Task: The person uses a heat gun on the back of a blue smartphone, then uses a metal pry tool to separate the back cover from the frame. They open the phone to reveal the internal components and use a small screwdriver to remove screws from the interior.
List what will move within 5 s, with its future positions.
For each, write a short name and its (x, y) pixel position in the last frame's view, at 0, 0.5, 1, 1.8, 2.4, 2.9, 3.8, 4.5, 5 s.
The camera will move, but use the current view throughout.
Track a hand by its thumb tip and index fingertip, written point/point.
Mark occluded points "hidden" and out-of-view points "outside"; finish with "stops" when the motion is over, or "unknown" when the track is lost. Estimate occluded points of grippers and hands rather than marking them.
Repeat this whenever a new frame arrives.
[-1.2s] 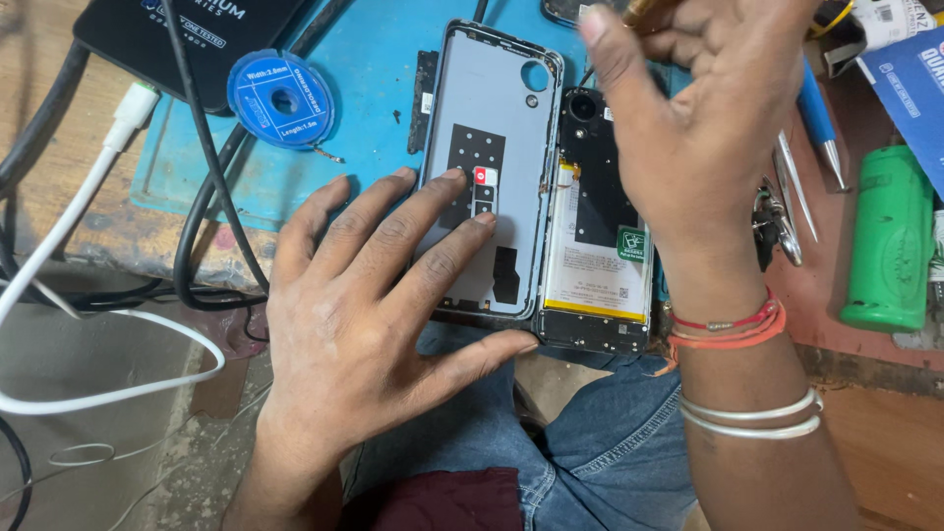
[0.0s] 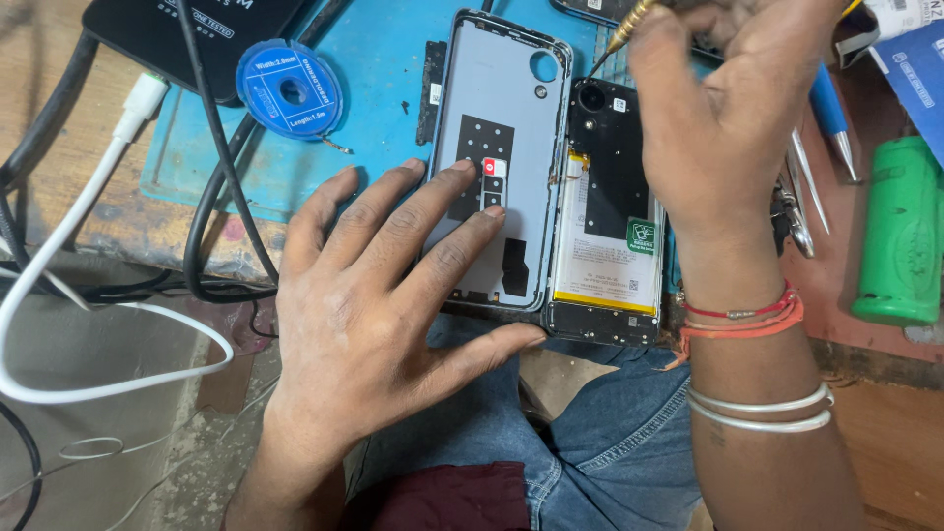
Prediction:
small gold screwdriver: (627, 30) (672, 46) (661, 46) (637, 60) (651, 45) (653, 47) (668, 57) (648, 72) (658, 63)
right hand: (656, 41)/outside (709, 22)/outside (693, 40)/outside (679, 56)/(759, 2) (690, 41)/(768, 0) (683, 53)/(763, 6) (690, 59)/(729, 38) (680, 80)/(743, 48) (682, 77)/(765, 34)

